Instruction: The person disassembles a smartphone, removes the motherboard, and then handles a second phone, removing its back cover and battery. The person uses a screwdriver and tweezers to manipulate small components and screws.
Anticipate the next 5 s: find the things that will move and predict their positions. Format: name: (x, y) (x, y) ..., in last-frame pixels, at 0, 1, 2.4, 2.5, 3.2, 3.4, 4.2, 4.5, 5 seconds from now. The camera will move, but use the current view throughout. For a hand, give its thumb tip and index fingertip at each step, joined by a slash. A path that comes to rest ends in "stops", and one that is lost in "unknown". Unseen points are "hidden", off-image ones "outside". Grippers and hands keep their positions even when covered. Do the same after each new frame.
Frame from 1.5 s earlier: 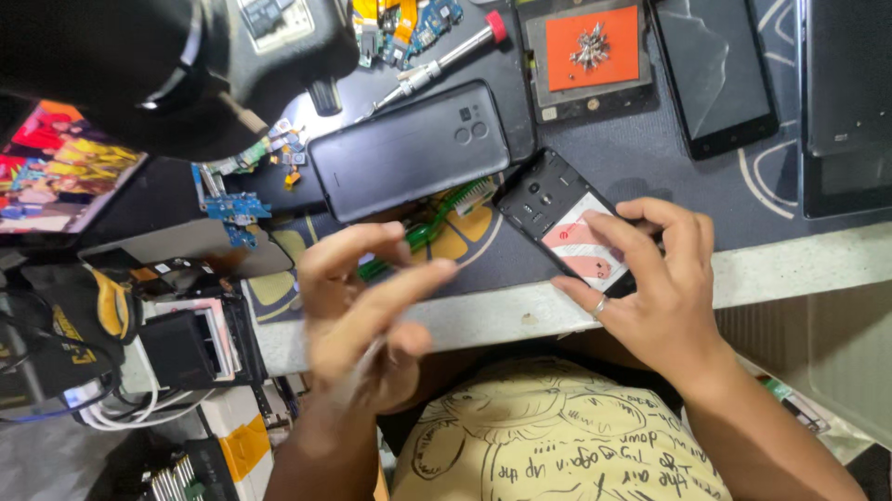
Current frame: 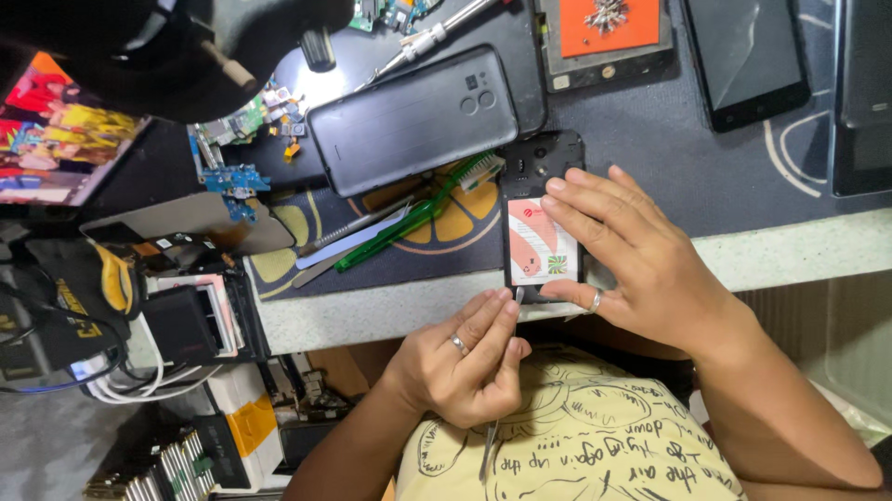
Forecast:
black smartphone with open back and white barcode label: (544, 223) (523, 232) stops
red and white phone battery: (542, 242) (407, 288) (491, 151) (490, 157) (423, 215) (428, 194) (423, 232) hidden hidden
thin metal pry tool: (503, 383) hidden (137, 313) (129, 313) (342, 247) (415, 225) (440, 250) (304, 275) (136, 307)
stack of phone batteries with a black one on top: (190, 320) (190, 320) (180, 321) (177, 321) (330, 305) (394, 246) (404, 269) (237, 308) (167, 321)
left hand: (520, 331)/(491, 354) (382, 322)/(380, 309) (210, 311)/(142, 321) (208, 316)/(137, 319) (361, 328)/(283, 308) (435, 267)/(370, 210) (453, 280)/(391, 245) (283, 301)/(199, 287) (208, 309)/(112, 317)
right hand: (546, 294)/(546, 202) (530, 292)/(529, 284) (491, 169)/(502, 146) (491, 168)/(502, 147) (468, 194)/(428, 197) (469, 183)/(431, 203) (461, 227)/(425, 227) (479, 218)/(413, 218) (531, 132)/(549, 198)

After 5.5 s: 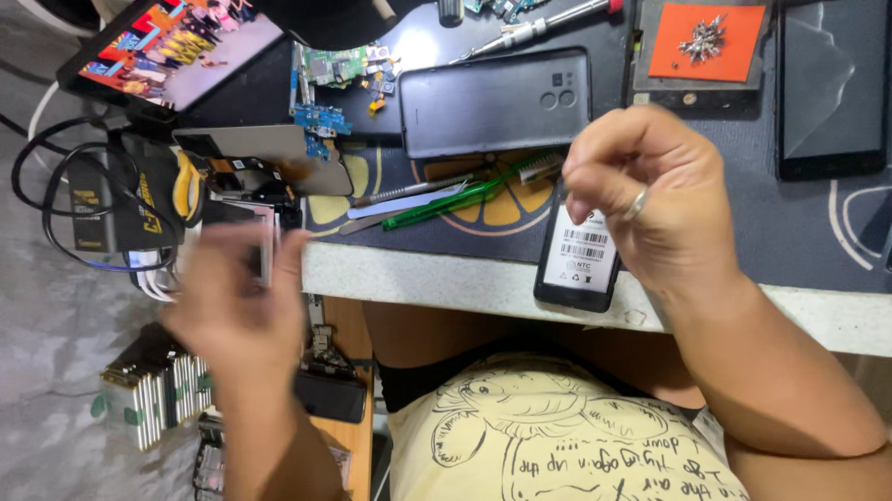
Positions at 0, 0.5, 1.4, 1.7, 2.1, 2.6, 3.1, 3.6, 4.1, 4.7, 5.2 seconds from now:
black smartphone with open back and white barcode label: (585, 234) (585, 234) (585, 234) (589, 225) (601, 226) (608, 235) (614, 250) (614, 254) (615, 251) (608, 251) (618, 261)
thin metal pry tool: (295, 256) (444, 335) (444, 274) (447, 267) (440, 253) (459, 218) (540, 197) (509, 218) stops
left hand: (295, 233)/(261, 234) (492, 342)/(497, 274) (499, 257)/(492, 241) (505, 252)/(499, 234) (488, 241)/(482, 228) (470, 244)/(460, 214) (495, 229)/(509, 200) (367, 215)/(366, 200) (374, 206)/(389, 173) (478, 51)/(475, 24) (472, 46)/(471, 50)
right hand: (584, 183)/(598, 167) (622, 154)/(693, 176) (635, 217)/(683, 176) (605, 217)/(623, 177) (631, 231)/(675, 212) (580, 290)/(623, 201) (576, 290)/(630, 210) (579, 293)/(633, 215) (580, 296)/(634, 214) (574, 288)/(623, 211) (542, 220)/(541, 152)

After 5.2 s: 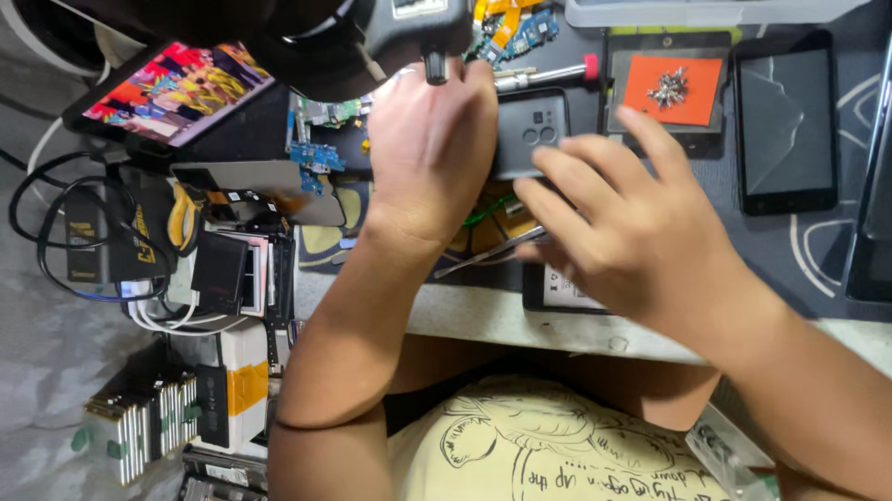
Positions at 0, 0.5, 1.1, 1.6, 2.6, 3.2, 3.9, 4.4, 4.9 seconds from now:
silver precision screwdriver with red cap: (519, 79) (531, 74) (608, 57) (706, 54) (562, 127) (521, 116) (533, 127) (559, 130) (544, 134)
left hand: (472, 92)/(471, 96) (468, 92)/(475, 88) (514, 120)/(533, 44) (585, 137)/(596, 111) (601, 140)/(581, 107) (566, 129)/(549, 113) (584, 142)/(563, 123) (597, 145)/(575, 117) (598, 143)/(562, 106)
right hand: (536, 246)/(534, 184) (554, 180)/(518, 155) (546, 174)/(539, 150) (597, 169)/(602, 64) (616, 142)/(631, 111) (642, 138)/(644, 92) (627, 136)/(623, 118) (646, 143)/(638, 128) (639, 116)/(637, 115)

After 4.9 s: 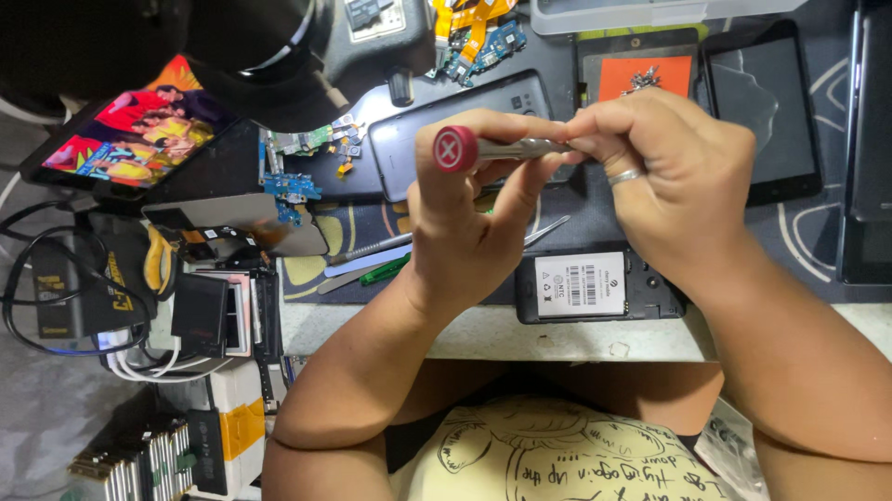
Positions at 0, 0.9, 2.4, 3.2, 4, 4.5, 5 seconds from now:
black smartphone with open back and white barcode label: (599, 284) (599, 284) (599, 284) (599, 284) (599, 284) (582, 286) (582, 286)
silver precision screwdriver with red cap: (502, 147) (504, 176) (514, 140) (508, 167) (452, 254) (468, 273) (475, 264)
left hand: (547, 154)/(504, 123) (546, 166)/(500, 149) (553, 158)/(468, 79) (556, 182)/(454, 130) (491, 255)/(406, 240) (489, 274)/(452, 267) (492, 264)/(460, 252)
right hand: (585, 124)/(581, 123) (683, 73)/(671, 59) (590, 169)/(579, 154) (607, 189)/(598, 174) (532, 249)/(526, 224) (546, 265)/(543, 246) (546, 254)/(531, 241)

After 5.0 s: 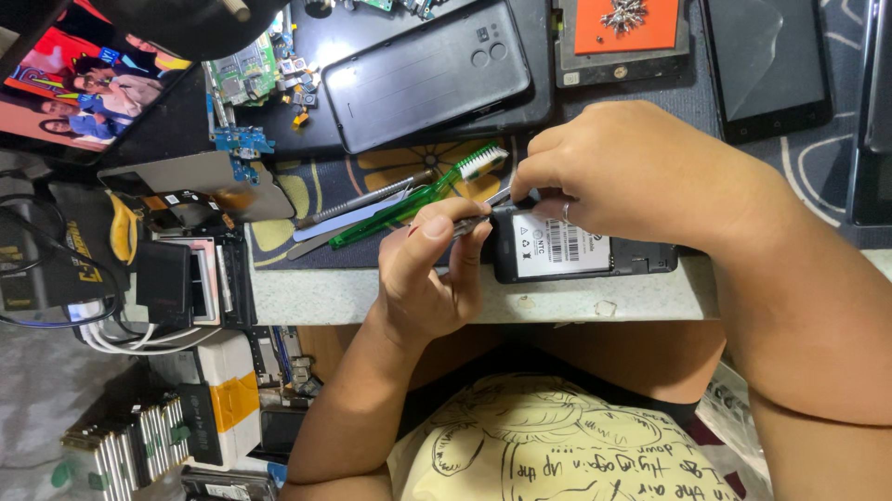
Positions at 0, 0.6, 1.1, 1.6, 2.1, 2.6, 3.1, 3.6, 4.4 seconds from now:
black smartphone with open back and white barcode label: (584, 242) (587, 236) (589, 226) (598, 227) (594, 226) (604, 223) stops
silver precision screwdriver with red cap: (463, 227) (481, 195) (500, 164) hidden hidden hidden hidden (513, 173) (480, 171)
left hand: (483, 225)/(442, 216) (494, 203)/(539, 157) (517, 188)/(534, 157) (529, 198)/(529, 152) (531, 196)/(527, 151) (522, 178)/(510, 143) (518, 181)/(519, 154) (519, 183)/(515, 142) (513, 175)/(461, 140)
right hand: (544, 210)/(527, 196) (570, 190)/(571, 179) (567, 180)/(570, 172) (576, 184)/(530, 185) (578, 175)/(555, 174) (575, 186)/(538, 184) (575, 180)/(545, 180) (568, 187)/(540, 177) (565, 194)/(536, 177)

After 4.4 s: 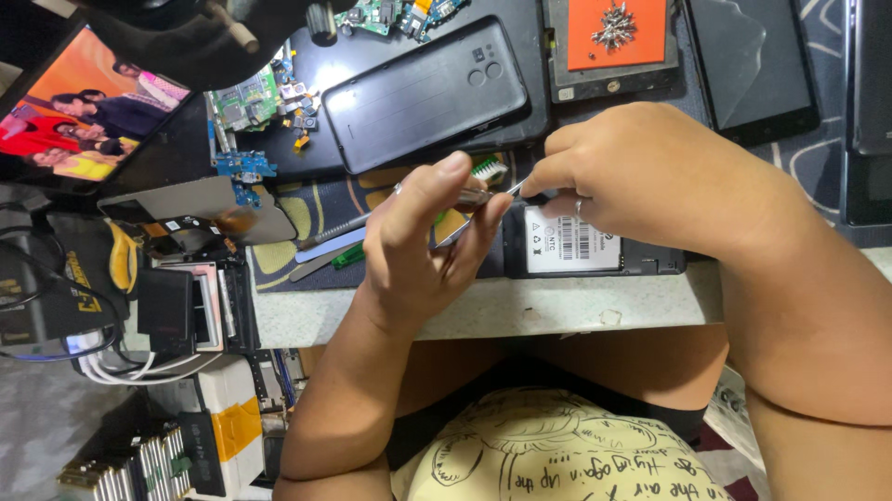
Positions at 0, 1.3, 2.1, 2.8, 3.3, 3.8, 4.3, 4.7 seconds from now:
silver precision screwdriver with red cap: (471, 195) (488, 190) (499, 190) (508, 190) hidden hidden hidden hidden
left hand: (504, 197)/(450, 168) (513, 195)/(469, 157) (510, 213)/(542, 182) (517, 211)/(541, 167) (538, 216)/(533, 171) (512, 195)/(521, 166) (528, 203)/(532, 177) (513, 195)/(529, 180)
right hand: (556, 212)/(528, 196) (561, 201)/(538, 195) (562, 199)/(552, 197) (566, 198)/(559, 192) (574, 196)/(572, 191) (557, 204)/(551, 193) (565, 199)/(559, 190) (563, 200)/(549, 191)

